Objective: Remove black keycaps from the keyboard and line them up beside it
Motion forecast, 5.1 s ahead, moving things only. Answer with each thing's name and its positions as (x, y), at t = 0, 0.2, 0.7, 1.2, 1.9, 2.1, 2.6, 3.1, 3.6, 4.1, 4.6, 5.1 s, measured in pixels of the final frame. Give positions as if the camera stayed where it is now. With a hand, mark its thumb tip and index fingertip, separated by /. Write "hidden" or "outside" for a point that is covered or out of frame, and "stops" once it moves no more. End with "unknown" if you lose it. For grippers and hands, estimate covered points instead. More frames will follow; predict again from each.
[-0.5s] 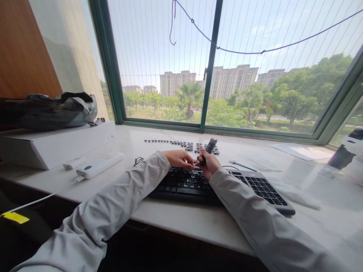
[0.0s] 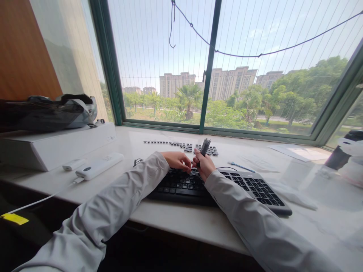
dark keycap puller with brush: (204, 150) (202, 151) (199, 152) (201, 151) (194, 161) (195, 160) (194, 161) (196, 160) (196, 160) (196, 159) (196, 161) (195, 162)
left hand: (191, 173)/(189, 174) (192, 175)/(193, 172) (192, 175)/(193, 172) (193, 174)/(193, 171) (195, 157)/(195, 157) (195, 157)/(196, 156) (186, 157)/(197, 155) (189, 157)/(197, 152) (192, 157)/(195, 154) (193, 155)/(195, 153) (194, 155)/(194, 152) (188, 154)/(189, 151)

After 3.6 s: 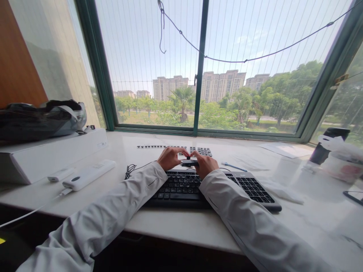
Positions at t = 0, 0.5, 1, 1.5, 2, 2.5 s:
black keycap: (188, 157) (188, 157) (187, 155) (182, 156) (161, 151) (155, 152)
left hand: (186, 160)/(189, 157) (187, 158)/(188, 155) (187, 158)/(188, 155) (182, 158)/(183, 154) (161, 154)/(161, 151) (155, 154)/(156, 151)

